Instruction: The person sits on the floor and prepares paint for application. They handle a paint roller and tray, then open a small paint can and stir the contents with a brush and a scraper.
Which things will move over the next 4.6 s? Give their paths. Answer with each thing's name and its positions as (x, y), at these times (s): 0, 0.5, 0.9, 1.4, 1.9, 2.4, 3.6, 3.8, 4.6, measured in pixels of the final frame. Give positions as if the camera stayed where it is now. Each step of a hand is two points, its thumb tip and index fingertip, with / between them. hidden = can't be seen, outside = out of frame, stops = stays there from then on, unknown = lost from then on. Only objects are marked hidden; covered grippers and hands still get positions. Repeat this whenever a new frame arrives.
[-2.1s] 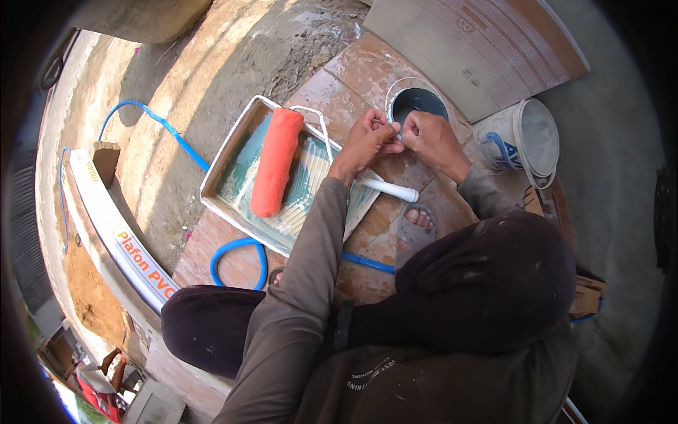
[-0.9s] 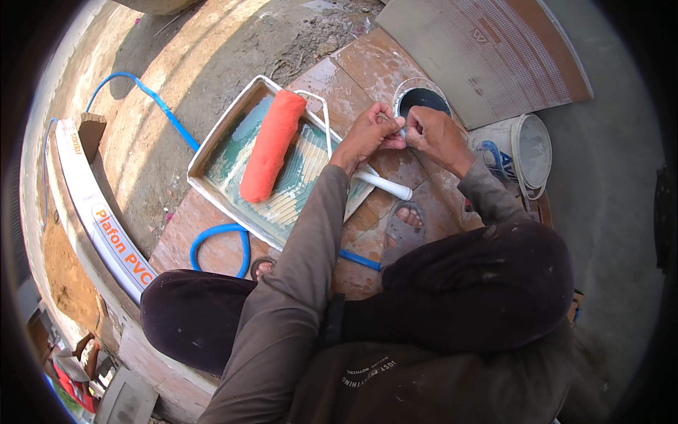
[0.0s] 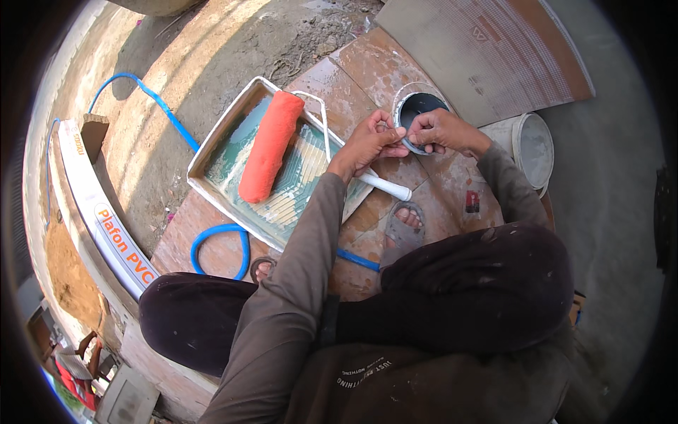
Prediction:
small paint can with wire handle: (420, 114) (422, 117) (425, 118) (403, 116) (500, 327) outside (577, 392) (583, 391) (586, 377)
left hand: (404, 130)/(394, 125) (405, 131)/(395, 126) (408, 120)/(393, 106) (378, 129)/(362, 107) (487, 400)/(442, 345) unknown
right hand: (411, 138)/(413, 143) (415, 140)/(418, 145) (416, 36)/(406, 28) (485, 94)/(481, 76) (564, 359)/(548, 313) outside (594, 402)/(592, 400) (599, 396)/(597, 395) (604, 379)/(604, 378)

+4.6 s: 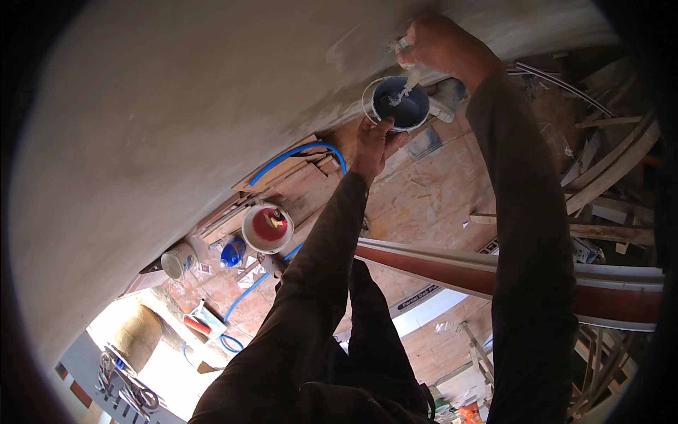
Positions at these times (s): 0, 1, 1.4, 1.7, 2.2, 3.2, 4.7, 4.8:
small paint can with wire handle: (399, 104) (392, 116) (391, 118) (393, 120) (393, 118) (396, 114) (247, 316) (242, 317)
left hand: (391, 118)/(391, 115) (383, 130)/(381, 126) (383, 134)/(378, 132) (384, 135)/(379, 134) (384, 133)/(384, 129) (390, 132)/(386, 122) (251, 326)/(250, 325) (246, 326)/(246, 326)
right hand: (402, 56)/(415, 42) (409, 62)/(418, 46) (411, 64)/(417, 43) (412, 63)/(418, 42) (416, 63)/(422, 46) (415, 44)/(422, 42) (286, 215)/(287, 211) (284, 219)/(287, 212)

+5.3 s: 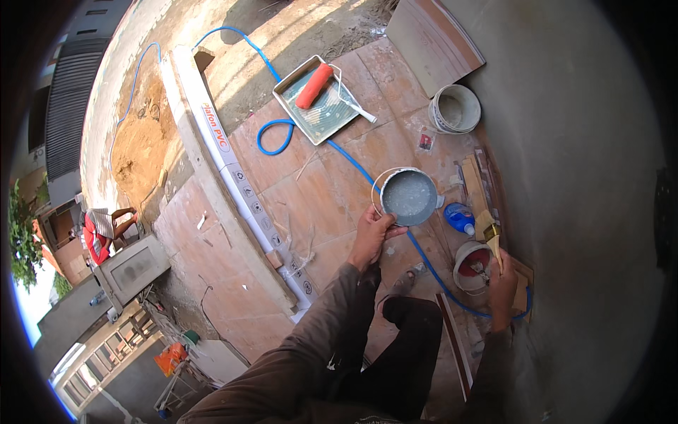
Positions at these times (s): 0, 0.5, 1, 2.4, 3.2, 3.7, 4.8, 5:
small paint can with wire handle: (409, 197) (367, 121) (275, 113) (207, 157) (276, 67) (296, 56) stops
paintbrush with red-tipped wooden handle: (493, 237) (481, 135) (392, 49) (298, 110) (288, 29) (298, 56) (306, 60) (299, 56)
paint tray: (317, 101) (317, 101) (317, 101) (268, 153) (258, 157) stops
orange paint roller: (314, 86) (314, 86) (314, 86) (266, 139) (259, 156) stops
left hand: (393, 214)/(390, 210) (358, 146)/(351, 147) (269, 133)/(269, 130) (207, 165)/(209, 167) (275, 75)/(274, 77) (297, 62)/(295, 63) stops
right hand: (495, 261)/(499, 250) (496, 163)/(497, 155) (396, 67)/(400, 73) (295, 133)/(299, 124) (281, 26)/(282, 24) (295, 53)/(296, 52) (296, 54)/(299, 52) (292, 51)/(294, 49)

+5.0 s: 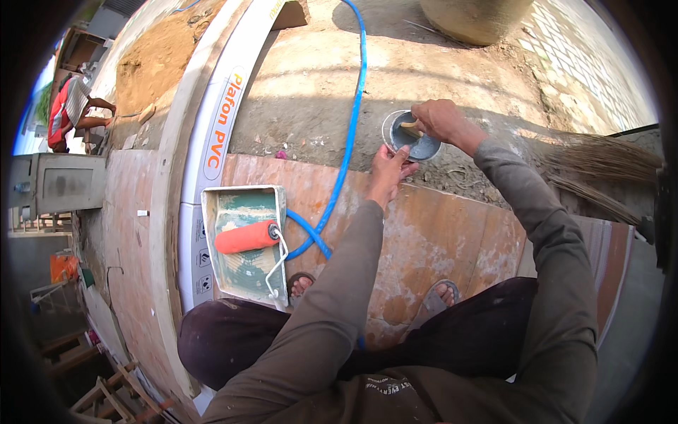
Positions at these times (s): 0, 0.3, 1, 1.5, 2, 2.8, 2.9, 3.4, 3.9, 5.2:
small paint can with wire handle: (413, 137) (410, 136) (416, 134) (413, 136) (415, 135) (403, 139) (409, 139) (414, 106) (436, 25) (413, 106)
paintbrush with red-tipped wooden handle: (410, 128) (417, 144) (424, 139) (414, 128) (414, 134) (397, 135) (404, 139) (432, 106) (456, 80) (469, 83)
left hand: (407, 148)/(401, 146) (410, 146)/(407, 146) (413, 145)/(409, 147) (411, 145)/(408, 145) (409, 143)/(406, 145) (401, 147)/(399, 145) (403, 147)/(400, 146) (418, 107)/(406, 109) (444, 66)/(445, 59) (397, 114)/(393, 111)
right hand: (417, 124)/(422, 122) (427, 140)/(432, 137) (427, 134)/(432, 129) (419, 126)/(424, 120) (422, 129)/(428, 127) (404, 136)/(410, 132) (406, 139)/(412, 134) (446, 108)/(450, 103) (471, 91)/(475, 88) (495, 98)/(497, 97)

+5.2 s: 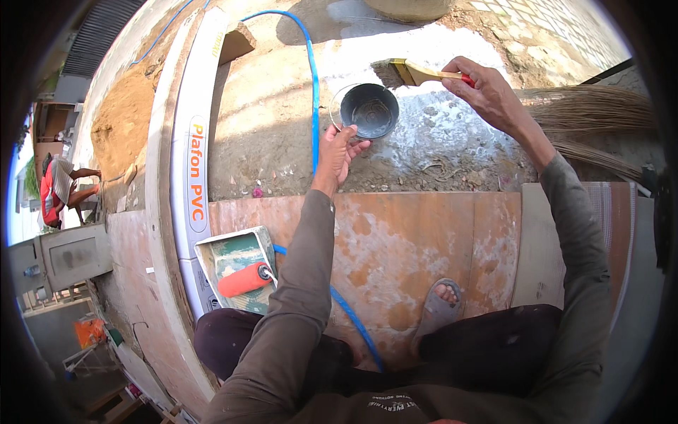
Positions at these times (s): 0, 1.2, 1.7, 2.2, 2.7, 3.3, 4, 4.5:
small paint can with wire handle: (369, 111) outside outside outside hidden outside outside outside
left hand: (354, 125)/(350, 122) outside outside outside unknown
right hand: (448, 82)/(451, 79) outside unknown

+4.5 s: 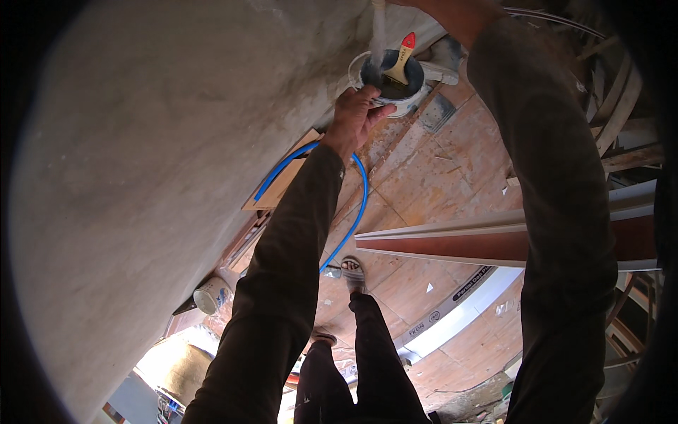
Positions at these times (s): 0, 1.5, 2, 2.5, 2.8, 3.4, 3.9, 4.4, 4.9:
small paint can with wire handle: (392, 81) (370, 76) (346, 124) (318, 290) (281, 327) (265, 373) (240, 392) (230, 382) (227, 361)
metal scraper: (296, 231) (296, 231) (296, 231) (296, 231) (294, 232) (234, 306) (204, 345) (201, 344) (212, 343)
left hand: (374, 89)/(373, 91) (361, 93)/(356, 92) (339, 149)/(333, 144) (312, 308)/(312, 301) (281, 340)/(280, 335) (273, 380)/(273, 380) (246, 396)/(249, 396) (234, 384)/(236, 383) (232, 362)/(233, 363)

